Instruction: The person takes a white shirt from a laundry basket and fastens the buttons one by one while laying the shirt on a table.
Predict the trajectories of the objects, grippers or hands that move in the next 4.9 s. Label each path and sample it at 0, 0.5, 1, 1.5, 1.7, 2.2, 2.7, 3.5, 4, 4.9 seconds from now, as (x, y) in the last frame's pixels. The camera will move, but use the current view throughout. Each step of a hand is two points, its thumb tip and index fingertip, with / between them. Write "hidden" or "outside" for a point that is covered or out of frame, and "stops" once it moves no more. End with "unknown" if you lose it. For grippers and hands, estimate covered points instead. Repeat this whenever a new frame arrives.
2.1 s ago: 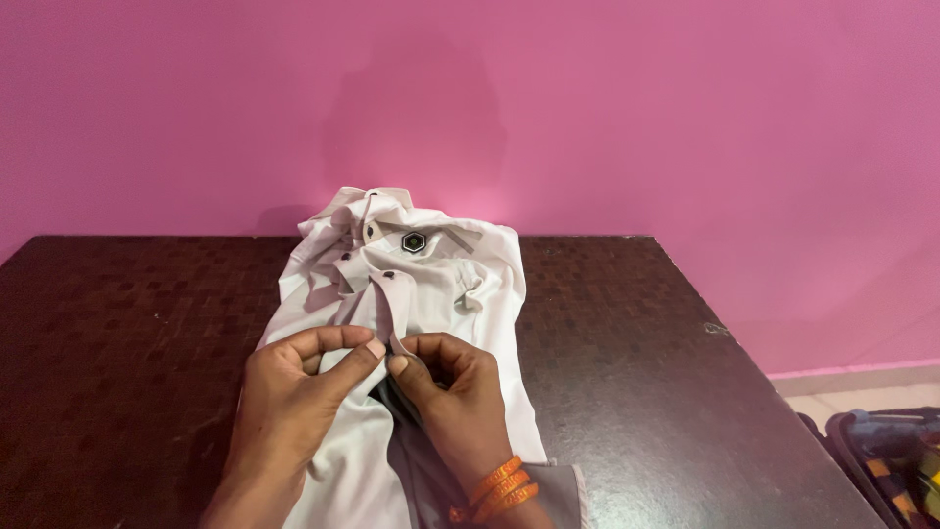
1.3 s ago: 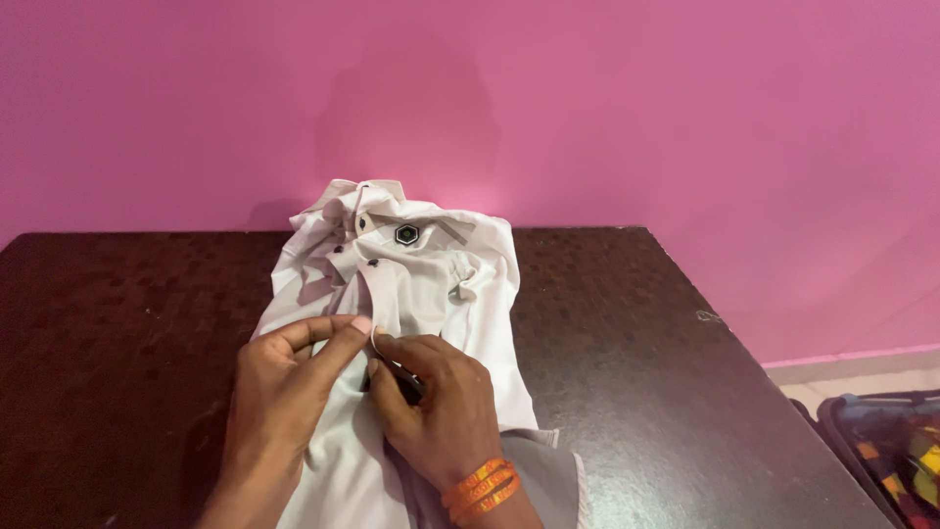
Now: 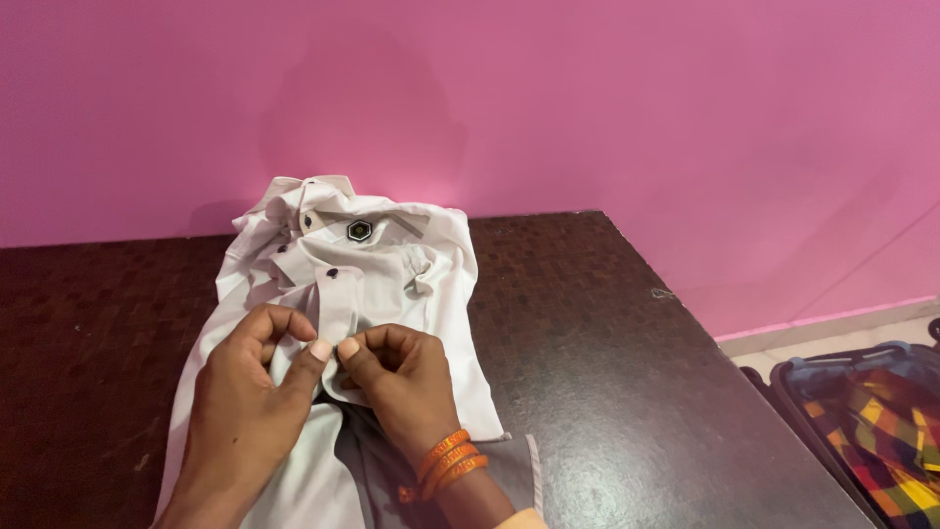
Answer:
left hand: (330, 342)/(309, 345) (329, 350)/(320, 345) (293, 348)/(284, 295) (299, 373)/(267, 307) (285, 370)/(273, 334) (315, 366)/(309, 346) (317, 357)/(321, 336) (315, 354)/(317, 342) (316, 351)/(312, 335) (307, 351)/(305, 334)
right hand: (343, 344)/(341, 356) (337, 343)/(336, 351) (343, 347)/(348, 349) (334, 386)/(351, 341) (339, 373)/(351, 345) (358, 360)/(344, 343) (339, 369)/(333, 345) (348, 355)/(347, 339) (338, 359)/(337, 345) (329, 363)/(328, 343)

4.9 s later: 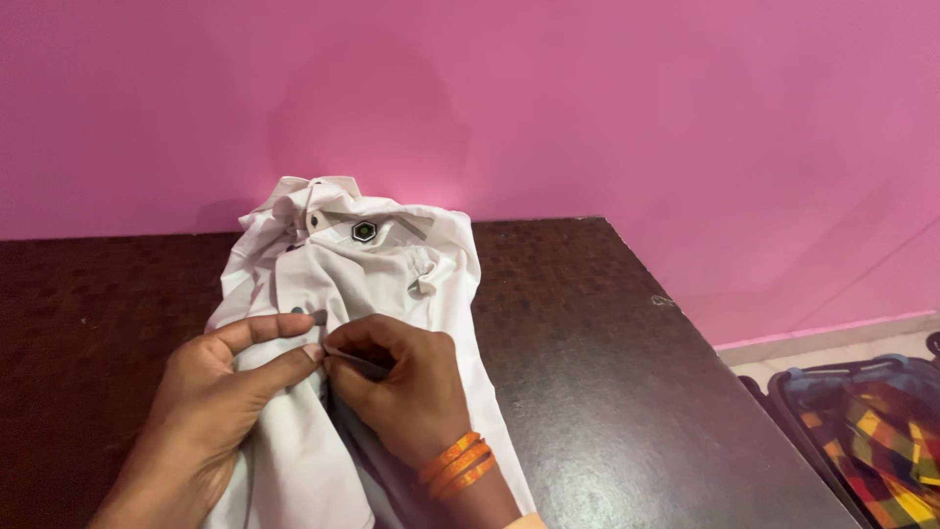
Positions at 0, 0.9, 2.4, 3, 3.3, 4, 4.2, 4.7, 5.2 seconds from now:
left hand: (312, 351)/(310, 334) (303, 345)/(308, 347) (326, 365)/(271, 264) (330, 365)/(287, 277) (309, 333)/(290, 298) (288, 351)/(304, 313) (289, 345)/(307, 302) (279, 345)/(284, 303) (312, 350)/(296, 308)
right hand: (334, 363)/(333, 343) (322, 384)/(321, 369) (340, 355)/(349, 346) (346, 350)/(354, 351) (361, 328)/(356, 359) (369, 362)/(359, 367) (340, 388)/(354, 401) (381, 341)/(384, 340) (372, 405)/(357, 408)

